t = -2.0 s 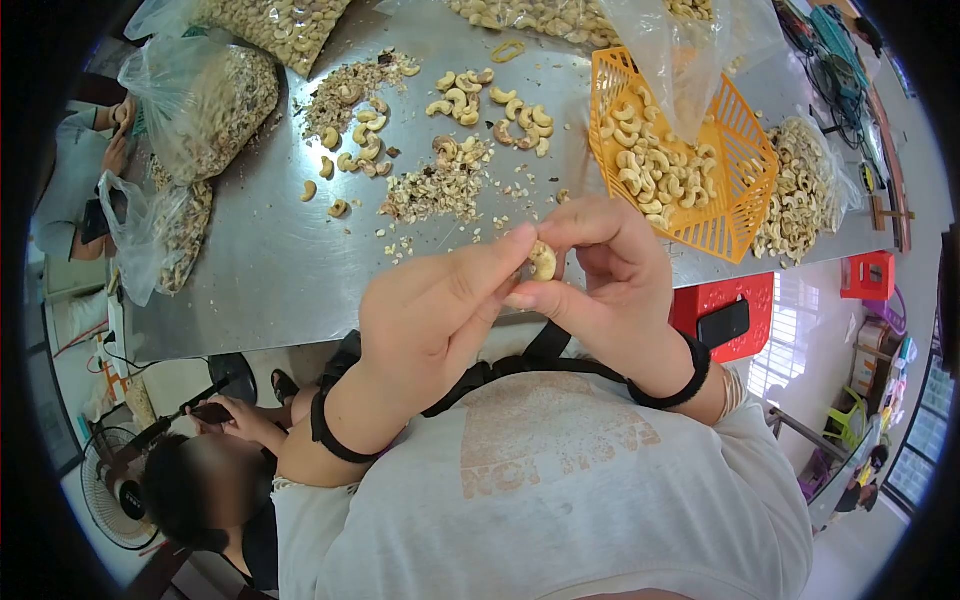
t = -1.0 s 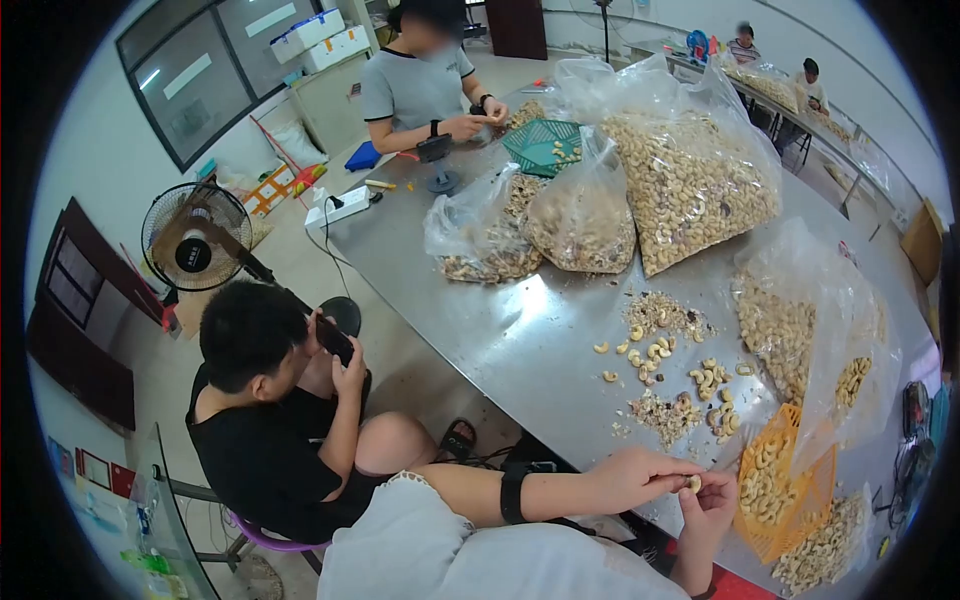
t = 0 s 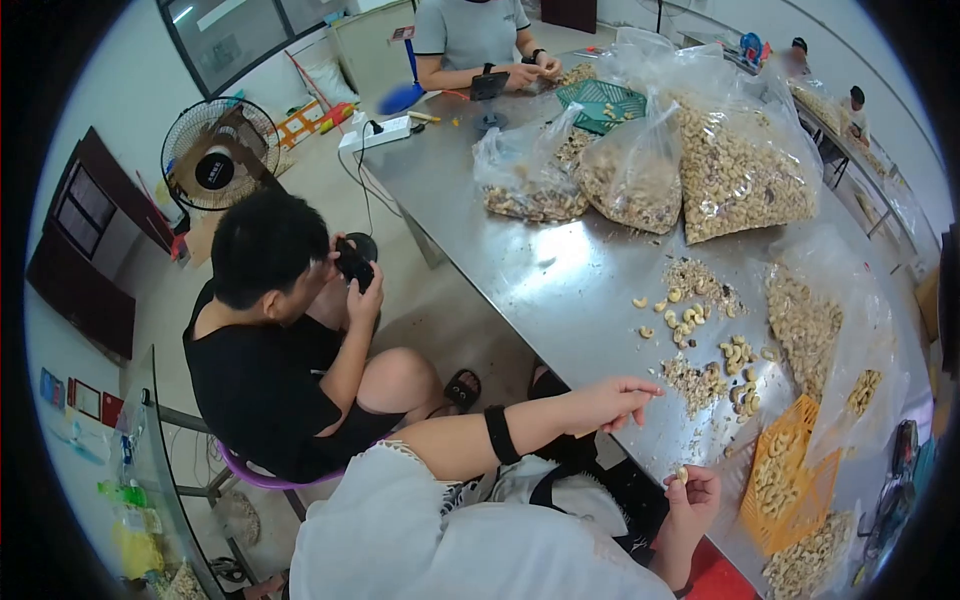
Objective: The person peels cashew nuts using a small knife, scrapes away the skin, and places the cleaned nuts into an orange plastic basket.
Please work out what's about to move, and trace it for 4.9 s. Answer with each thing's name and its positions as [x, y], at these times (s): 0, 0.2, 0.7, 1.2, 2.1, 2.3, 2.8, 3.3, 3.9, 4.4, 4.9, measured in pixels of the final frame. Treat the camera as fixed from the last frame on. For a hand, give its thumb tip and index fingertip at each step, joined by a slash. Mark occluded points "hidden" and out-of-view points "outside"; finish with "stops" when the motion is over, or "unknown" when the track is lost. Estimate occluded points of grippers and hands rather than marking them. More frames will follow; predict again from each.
small wooden-handled knife: hidden hidden [616, 419] [598, 428] [601, 429] [602, 430] [605, 428] [621, 426] [668, 407] [673, 411] [680, 407]
pale cashew nut: [681, 474] [677, 477] [673, 485] [671, 503] [672, 509] [673, 509] [672, 503] [693, 470] [689, 439] [691, 432] [698, 428]
left hand: [646, 398]/[660, 394] [646, 396]/[659, 393] [646, 401]/[662, 396] [638, 396]/[651, 387] [639, 397]/[651, 390] [638, 397]/[651, 390] [642, 398]/[652, 389] [657, 398]/[667, 394] [686, 413]/[694, 409] [685, 426]/[690, 416] [692, 422]/[699, 410]
right hand: [672, 480]/[689, 471] [669, 482]/[682, 475] [667, 490]/[684, 481] [662, 509]/[676, 501] [663, 516]/[676, 507] [664, 514]/[676, 507] [662, 509]/[675, 500] [686, 477]/[696, 467] [681, 448]/[691, 436] [683, 437]/[693, 427] [693, 428]/[685, 429]

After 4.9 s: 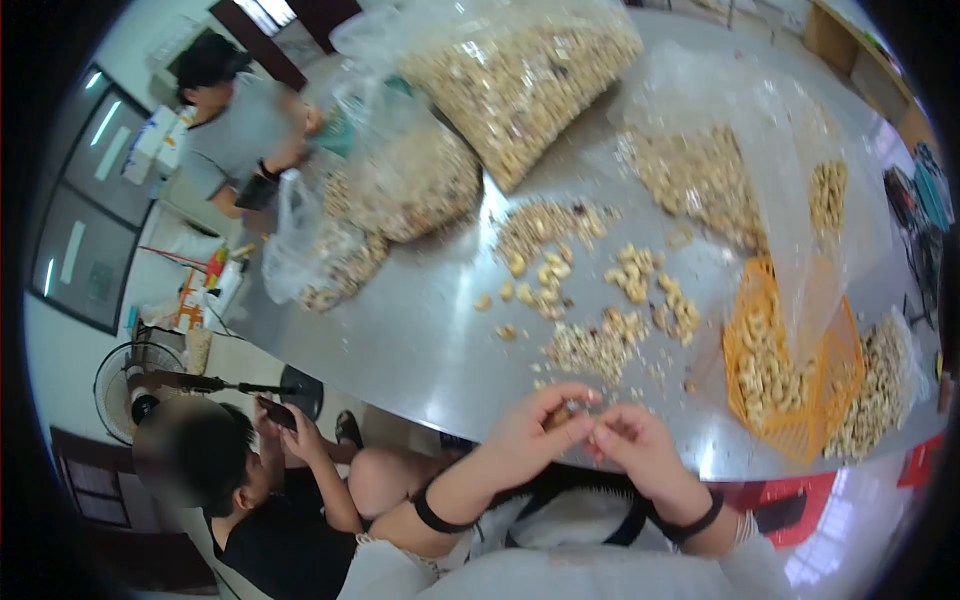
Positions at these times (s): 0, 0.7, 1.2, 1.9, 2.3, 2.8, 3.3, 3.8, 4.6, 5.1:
small wooden-handled knife: [562, 415] [585, 425] [593, 420] [592, 424] [591, 426] [590, 430] [591, 430] [591, 430] [593, 433] [568, 456]
left hand: [588, 425]/[595, 400] [581, 436]/[593, 396] [587, 433]/[602, 398] [586, 431]/[606, 397] [589, 436]/[601, 401] [586, 440]/[602, 402] [584, 435]/[602, 407] [587, 443]/[604, 407] [583, 430]/[607, 411] [584, 421]/[613, 414]
right hand: [597, 427]/[593, 427] [613, 423]/[610, 417] [608, 428]/[611, 418] [604, 433]/[610, 421] [606, 435]/[611, 421] [604, 439]/[608, 425] [601, 442]/[608, 429] [604, 439]/[610, 428] [608, 439]/[610, 425] [626, 433]/[611, 425]

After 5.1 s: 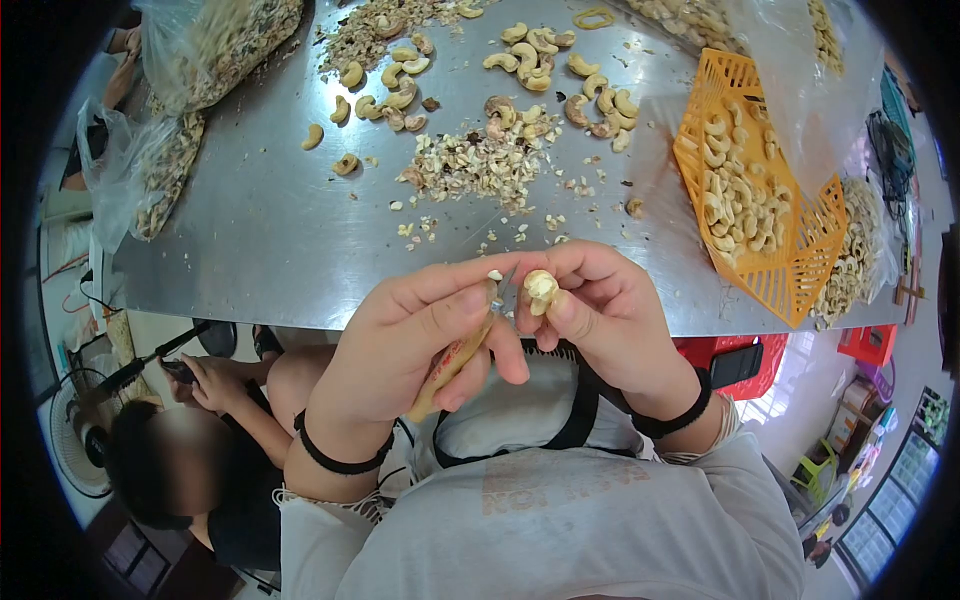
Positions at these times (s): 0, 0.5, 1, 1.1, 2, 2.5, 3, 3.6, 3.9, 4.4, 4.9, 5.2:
small wooden-handled knife: [459, 352] [461, 356] [454, 339] [460, 338] [445, 331] [546, 186] [592, 137] [635, 92] [607, 126] [540, 207] [576, 243] [607, 240]
pale cashew nut: [540, 289] [540, 299] [666, 229] [683, 226] hidden hidden hidden hidden hidden hidden hidden hidden
pale cashew nut: [626, 103] [626, 103] [626, 103] [626, 103] [626, 103] [626, 103] [626, 103] [626, 103] [636, 103] [634, 136] [613, 248] [619, 250]
left hand: [471, 286]/[525, 263] [477, 294]/[526, 269] [454, 277]/[504, 243] [457, 278]/[507, 242] [437, 271]/[485, 237] [574, 205]/[568, 159] [645, 148]/[627, 120] [654, 104]/[646, 70] [645, 108]/[638, 80] [645, 129]/[632, 164] [621, 249]/[608, 262] [610, 225]/[616, 228]
right hand: [553, 299]/[524, 284] [553, 300]/[516, 284] [681, 243]/[646, 226] [697, 238]/[656, 234] [668, 247]/[636, 251] [650, 248]/[629, 242] [660, 245]/[644, 246] [650, 249]/[634, 247] [652, 248]/[636, 249] [636, 259]/[627, 240] [643, 267]/[638, 226] [650, 272]/[654, 236]

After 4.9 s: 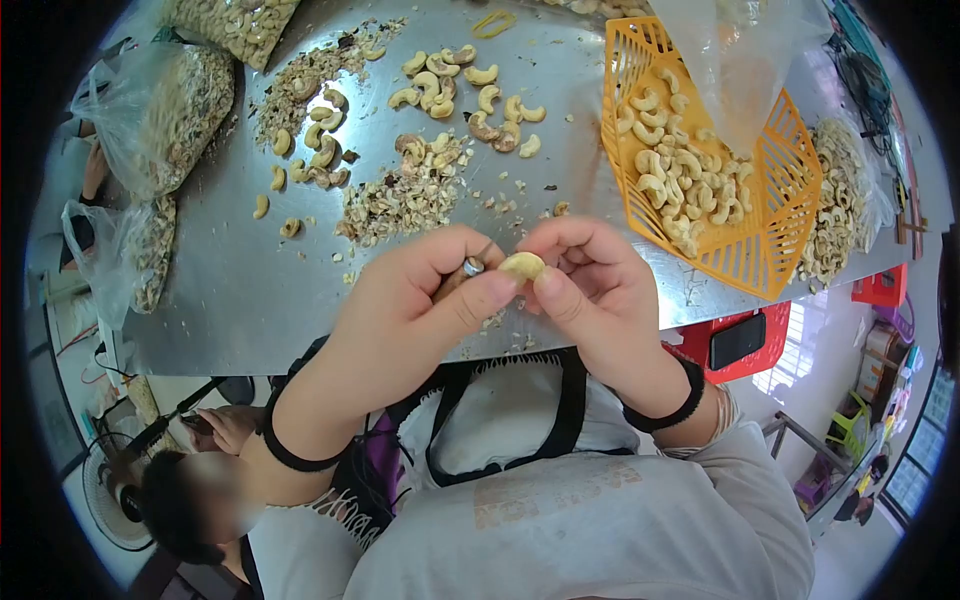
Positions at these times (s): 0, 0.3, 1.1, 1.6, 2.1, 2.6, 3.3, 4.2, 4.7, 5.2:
small wooden-handled knife: [461, 276] [484, 268] [499, 317] [493, 319] [438, 279] [390, 112] hidden [419, 256] [442, 305] [458, 333]
pale cashew nut: [521, 265] [524, 267] [530, 277] [531, 284] [622, 241] hidden hidden hidden hidden hidden
cashew nut with skin patch: [487, 97] [487, 97] [487, 97] [487, 97] [487, 97] [487, 97] [487, 97] [483, 270] [498, 299] [510, 310]
left hand: [503, 274]/[505, 285] [465, 259]/[508, 249] [498, 324]/[498, 223] [496, 337]/[517, 251] [438, 300]/[460, 231] [395, 123]/[393, 89] [476, 108]/[457, 82] [479, 281]/[470, 263] [476, 313]/[481, 273] [469, 341]/[474, 244]
right hand: [535, 286]/[528, 242] [543, 290]/[545, 249] [535, 319]/[554, 277] [526, 328]/[551, 289] [597, 286]/[639, 247] [634, 276]/[671, 244] [572, 305]/[590, 277] [486, 323]/[497, 258] [488, 333]/[492, 270] [503, 349]/[511, 279]

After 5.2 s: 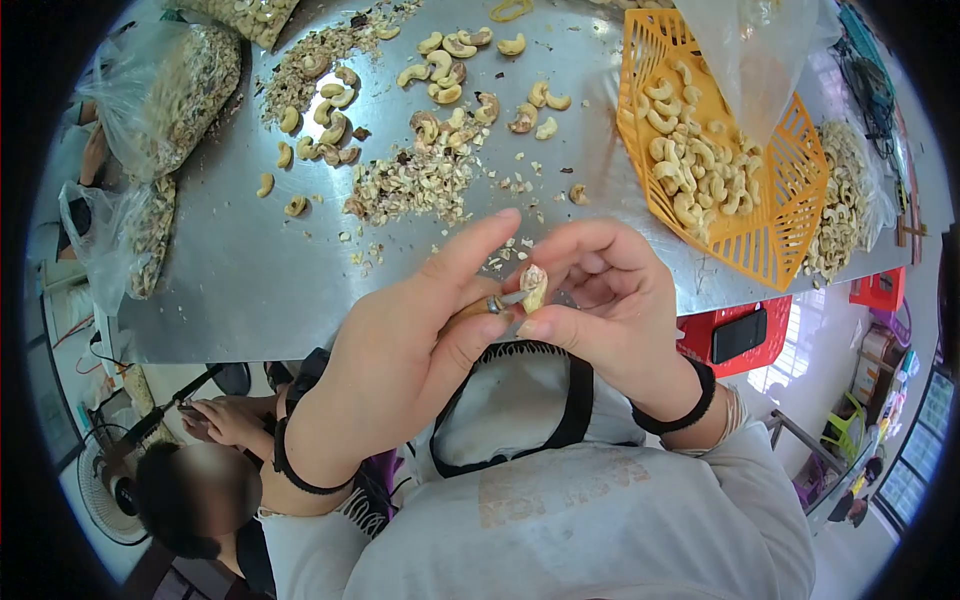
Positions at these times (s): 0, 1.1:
left hand: [490, 318]/[500, 216] [480, 300]/[511, 246]
right hand: [527, 326]/[535, 255] [506, 318]/[516, 263]

